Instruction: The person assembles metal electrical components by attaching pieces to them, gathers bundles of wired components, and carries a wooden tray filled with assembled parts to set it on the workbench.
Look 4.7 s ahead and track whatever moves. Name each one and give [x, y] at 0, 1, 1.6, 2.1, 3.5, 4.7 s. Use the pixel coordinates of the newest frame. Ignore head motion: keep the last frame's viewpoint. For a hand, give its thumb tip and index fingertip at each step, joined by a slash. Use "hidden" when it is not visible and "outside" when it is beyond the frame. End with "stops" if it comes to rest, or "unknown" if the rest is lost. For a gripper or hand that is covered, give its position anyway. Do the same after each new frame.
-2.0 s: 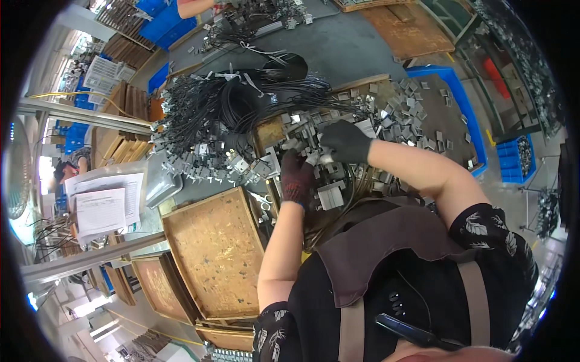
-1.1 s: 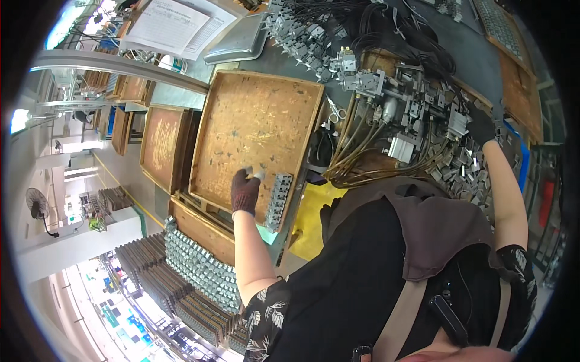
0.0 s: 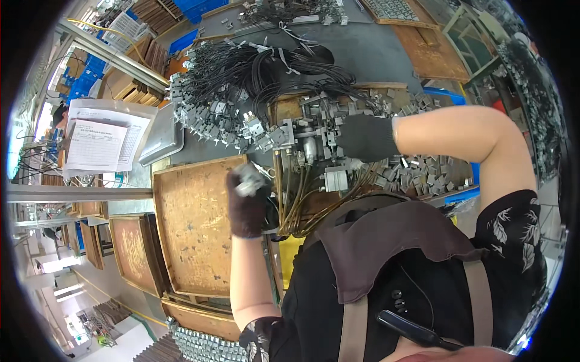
grey metal switch component: hidden [251, 115] [265, 143] [265, 143] [265, 143] hidden
grey metal switch component: [248, 179] [256, 108] [329, 143] [320, 138] hidden hidden
left hand: [237, 180]/[246, 170] [254, 111]/[244, 100] [331, 160]/[319, 141] [319, 137]/[317, 131] [319, 139]/[313, 126] [250, 267]/[241, 262]
right hand: [357, 152]/[350, 147] [323, 123]/[318, 115] [341, 135]/[315, 128] [329, 132]/[311, 125] [339, 140]/[338, 132] [334, 149]/[326, 135]

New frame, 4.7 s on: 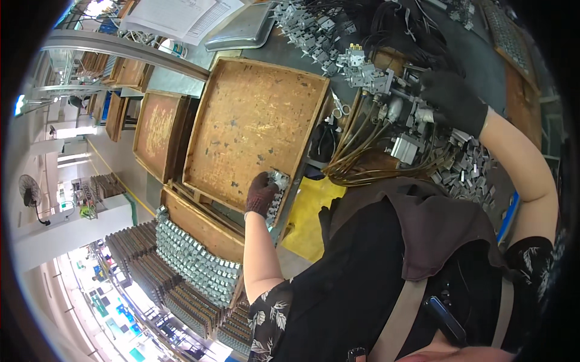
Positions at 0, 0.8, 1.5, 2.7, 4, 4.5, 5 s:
grey metal switch component: [278, 179] [435, 113] [413, 106] [412, 100] hidden hidden hidden
left hand: [275, 183]/[268, 174] [438, 113]/[435, 107] [413, 116]/[408, 94] [414, 99]/[416, 94] [401, 98]/[401, 87] [346, 125]/[339, 111] [276, 192]/[266, 180]
right hand: [426, 111]/[425, 94] [468, 140]/[465, 135] [431, 105]/[417, 78] [429, 91]/[422, 74] [422, 107]/[421, 93] [459, 133]/[460, 112] [514, 97]/[516, 90]

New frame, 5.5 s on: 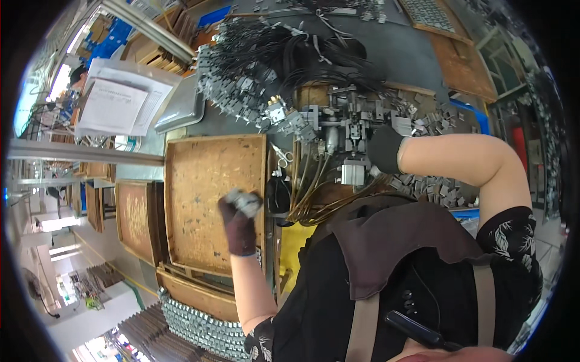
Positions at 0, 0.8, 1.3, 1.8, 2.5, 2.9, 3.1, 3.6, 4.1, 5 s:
grey metal switch component: [243, 202] [338, 93] [346, 133] [354, 136] [353, 126] hidden hidden hidden hidden hidden
left hand: [251, 208]/[238, 193] [332, 86]/[339, 81] [351, 145]/[340, 119] [355, 151]/[349, 131] [350, 123]/[354, 119] [358, 139]/[349, 129] [354, 141]/[338, 126] [347, 128]/[340, 115] [327, 149]/[312, 137] [250, 262]/[246, 256]
right hand: [376, 167]/[383, 156] [420, 131]/[420, 127] [363, 117]/[348, 111] [374, 128]/[347, 114] [364, 110]/[350, 94] [375, 134]/[363, 123] [367, 134]/[356, 126] [364, 130]/[361, 119] [399, 101]/[396, 92] [368, 161]/[361, 143]

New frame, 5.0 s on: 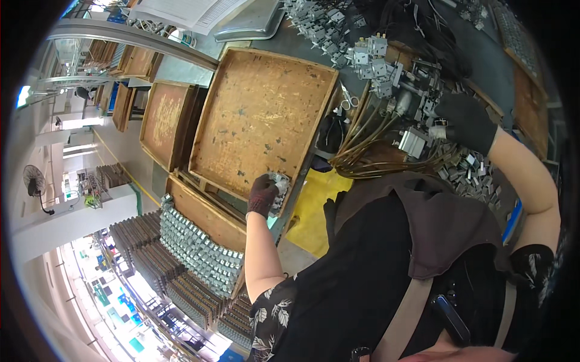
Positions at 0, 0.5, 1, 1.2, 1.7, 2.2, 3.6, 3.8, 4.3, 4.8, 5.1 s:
grey metal switch component: [279, 182] [416, 109] [425, 67] [385, 51] [429, 102] hidden hidden hidden hidden hidden hidden
grey metal switch component: [278, 199] [278, 199] [278, 199] [278, 199] [278, 199] [278, 199] [278, 199] [278, 199] [278, 199] [277, 187] [324, 100]
left hand: [273, 186]/[271, 179] [416, 115]/[409, 90] [423, 64]/[429, 55] [382, 47]/[378, 27] [426, 113]/[422, 95] [424, 96]/[423, 90] [415, 95]/[413, 79] [393, 67]/[389, 63] [251, 163]/[237, 157] [273, 190]/[266, 177] [314, 110]/[306, 91]
right hand: [438, 130]/[437, 111] [466, 127]/[466, 126] [464, 125]/[467, 123] [434, 84]/[423, 70] [442, 107]/[427, 78] [432, 95]/[420, 78] [435, 105]/[433, 97] [468, 90]/[468, 83] [492, 110]/[493, 99] [448, 114]/[443, 96] [463, 124]/[457, 122]

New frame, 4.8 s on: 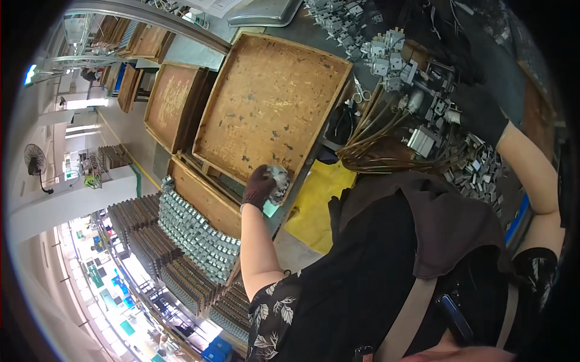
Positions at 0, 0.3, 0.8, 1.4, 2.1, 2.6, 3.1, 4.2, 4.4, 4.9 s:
grey metal switch component: [278, 176] [331, 88] [457, 110] [440, 83] [444, 93] [433, 91] hidden hidden hidden hidden
left hand: [274, 179]/[267, 166] [322, 98]/[315, 79] [453, 109]/[448, 99] [426, 92]/[428, 77] [427, 105]/[429, 88] [426, 98]/[427, 89] [427, 105]/[424, 86] [394, 105]/[389, 96] [320, 117]/[313, 104] [271, 194]/[266, 177]
right hand: [456, 114]/[452, 95] [470, 126]/[464, 123] [479, 133]/[475, 126] [452, 102]/[438, 76] [445, 90]/[431, 67] [447, 97]/[446, 82] [442, 110]/[437, 99] [470, 109]/[464, 96] [486, 114]/[485, 104] [453, 114]/[451, 94]

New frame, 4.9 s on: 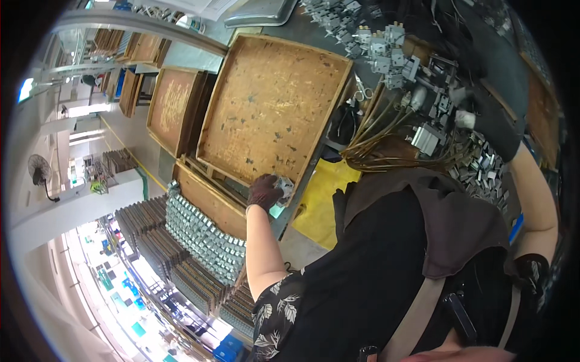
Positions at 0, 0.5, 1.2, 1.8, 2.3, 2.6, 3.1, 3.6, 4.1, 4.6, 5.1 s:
grey metal switch component: [284, 186] [360, 108] [442, 49] [442, 101] [447, 107] [445, 102] [440, 92] hidden hidden hidden hidden
left hand: [278, 192]/[273, 176] [366, 120]/[358, 98] [445, 39]/[446, 41] [441, 111]/[437, 87] [446, 112]/[437, 89] [438, 110]/[438, 89] [443, 94]/[443, 85] [437, 102]/[431, 81] [435, 90]/[431, 76] [402, 109]/[392, 93] [276, 191]/[269, 175]
right hand: [461, 113]/[459, 92] [472, 133]/[469, 131] [468, 118]/[465, 113] [459, 105]/[447, 73] [460, 106]/[447, 78] [458, 100]/[443, 77] [462, 91]/[459, 70] [445, 107]/[439, 97] [448, 98]/[448, 87] [470, 110]/[466, 97] [493, 111]/[492, 96]

